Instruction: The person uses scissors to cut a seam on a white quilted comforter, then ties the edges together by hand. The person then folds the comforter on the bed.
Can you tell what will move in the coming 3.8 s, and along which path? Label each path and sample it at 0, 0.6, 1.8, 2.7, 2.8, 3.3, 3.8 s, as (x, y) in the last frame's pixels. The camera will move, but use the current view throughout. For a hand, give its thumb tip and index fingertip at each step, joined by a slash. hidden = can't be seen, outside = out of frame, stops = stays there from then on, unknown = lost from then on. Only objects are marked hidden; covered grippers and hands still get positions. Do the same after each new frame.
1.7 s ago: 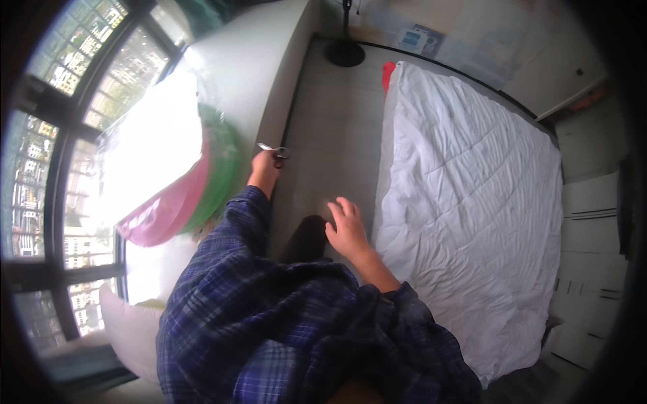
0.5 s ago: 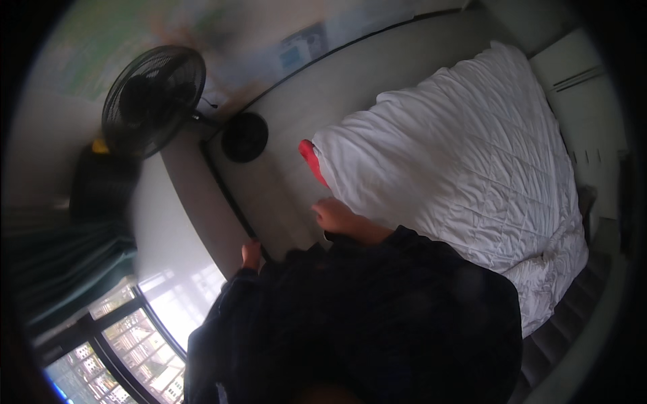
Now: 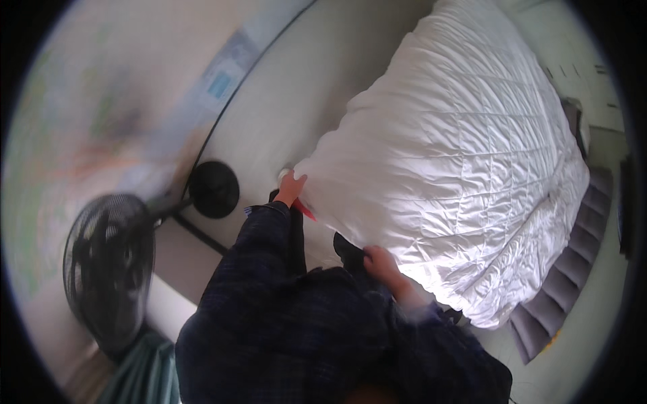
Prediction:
small metal scissors: hidden hidden (377, 194) (364, 178) (349, 176) hidden hidden
white quilted comforter with floral lining: (460, 167) (448, 172) (494, 191) (486, 137) (480, 144) (459, 121) (462, 112)
left hand: (305, 175)/(296, 170) (304, 203)/(305, 205) (371, 185)/(376, 174) (374, 176)/(375, 187) (360, 170)/(360, 181) (387, 85)/(383, 88) (427, 55)/(424, 57)
right hand: (364, 258)/(364, 253) (328, 246)/(330, 236) (403, 234)/(406, 222) (362, 177)/(406, 199) (349, 178)/(392, 197) (369, 232)/(390, 241) (382, 268)/(386, 277)

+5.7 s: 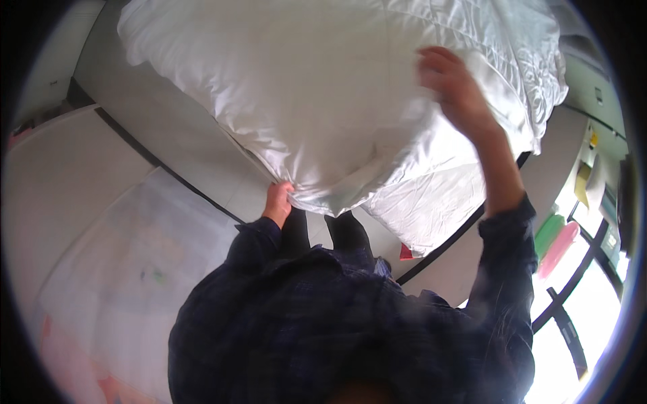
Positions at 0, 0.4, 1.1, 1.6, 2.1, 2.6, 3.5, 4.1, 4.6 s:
white quilted comforter with floral lining: (339, 86) (317, 64) (331, 68) (319, 60) (313, 57) (287, 38) outside (227, 2) (248, 19)
left hand: (289, 191)/(285, 178) (298, 191)/(298, 181) (297, 194)/(296, 187) (302, 196)/(302, 194) (299, 202)/(302, 201) (305, 199)/(310, 197) (229, 134)/(243, 141) (117, 78)/(132, 71) (104, 60)/(103, 52)
right hand: (440, 93)/(435, 88) (266, 107)/(267, 108) (283, 87)/(260, 75) (335, 49)/(333, 47) outside (233, 67)/(229, 46) (336, 185)/(325, 179) (350, 239)/(346, 231) (335, 232)/(330, 222)

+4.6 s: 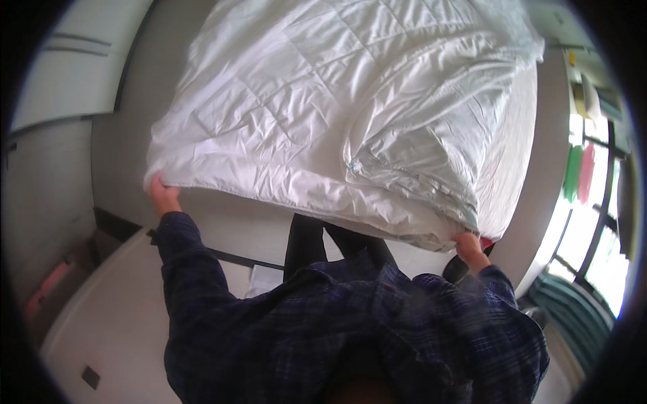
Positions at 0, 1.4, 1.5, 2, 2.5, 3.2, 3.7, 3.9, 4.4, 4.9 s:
white quilted comforter with floral lining: (344, 111) (344, 127) (349, 124) (379, 115) (383, 121) (372, 135) (371, 145) (360, 142) (371, 145) (370, 144)
left hand: (168, 180)/(158, 171) (147, 163)/(149, 153) (135, 140)/(141, 129) (346, 182)/(367, 170) (369, 146)/(369, 139) (354, 193)/(374, 170) (356, 220)/(375, 188) (355, 217)/(377, 193) (354, 210)/(362, 201) (369, 183)/(358, 188)
right hand: (456, 247)/(449, 242) (450, 251)/(443, 244) (445, 254)/(440, 246) (432, 247)/(428, 241) (406, 223)/(404, 211) (375, 219)/(371, 221) (379, 226)/(375, 227) (373, 217)/(367, 216) (406, 221)/(405, 224) (391, 218)/(391, 212)

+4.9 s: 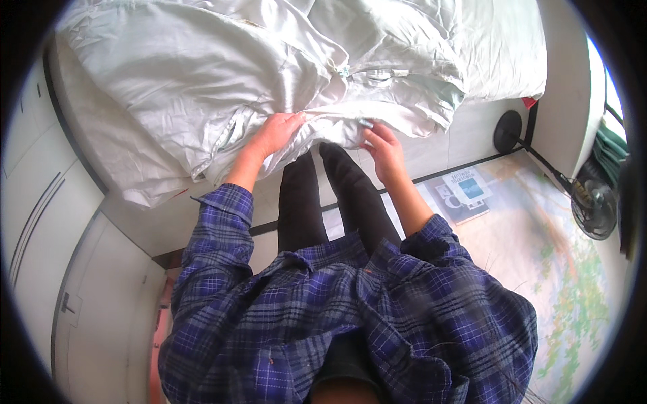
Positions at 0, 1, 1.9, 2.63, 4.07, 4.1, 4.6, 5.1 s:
white quilted comforter with floral lining: (278, 66) (288, 72) (282, 63) (284, 64) (284, 75) (282, 78) (286, 75) (295, 58)
left hand: (302, 114)/(300, 122) (337, 146)/(335, 108) (318, 97)/(312, 120) (329, 115)/(325, 121) (229, 191)/(225, 196) (228, 186)/(224, 191) (210, 168)/(211, 172) (209, 123)/(214, 125)
right hand: (364, 134)/(366, 122) (378, 179)/(373, 171) (364, 129)/(374, 101) (385, 78)/(391, 86) (390, 123)/(394, 114) (387, 126)/(392, 113) (429, 124)/(425, 118) (498, 106)/(494, 99)

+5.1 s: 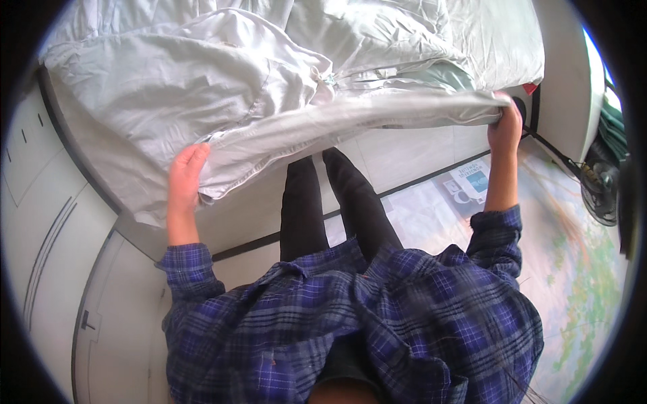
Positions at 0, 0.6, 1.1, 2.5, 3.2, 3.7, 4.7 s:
white quilted comforter with floral lining: (278, 76) (268, 69) (252, 79) (279, 96) (287, 98) (282, 80) (235, 28)
left hand: (203, 148)/(210, 148) (222, 111)/(223, 114) (211, 110)/(217, 113) (276, 131)/(290, 120) (280, 114)/(288, 110) (279, 102)/(282, 96) (243, 90)/(243, 86)
right hand: (496, 99)/(491, 92) (328, 131)/(308, 119) (327, 143)/(312, 128) (361, 184)/(353, 173) (359, 185)/(351, 177) (354, 185)/(345, 180) (260, 71)/(257, 52)

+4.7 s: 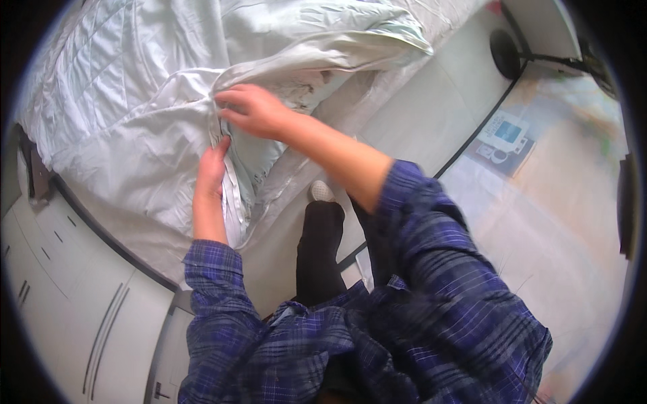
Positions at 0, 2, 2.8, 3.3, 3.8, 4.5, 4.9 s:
white quilted comforter with floral lining: (192, 86) (215, 102) (216, 92) (233, 108) (227, 94) (186, 93) (171, 69)
left hand: (226, 137)/(229, 134) (177, 210)/(180, 208) (237, 180)/(226, 160) (285, 219)/(286, 218) (221, 136)/(230, 134) (198, 192)/(169, 216) (236, 250)/(239, 245)
right hand: (227, 112)/(218, 97) (323, 83)/(280, 68) (320, 74)/(301, 74) (373, 137)/(369, 134) (298, 123)/(250, 104) (278, 84)/(264, 81) (284, 94)/(273, 91)

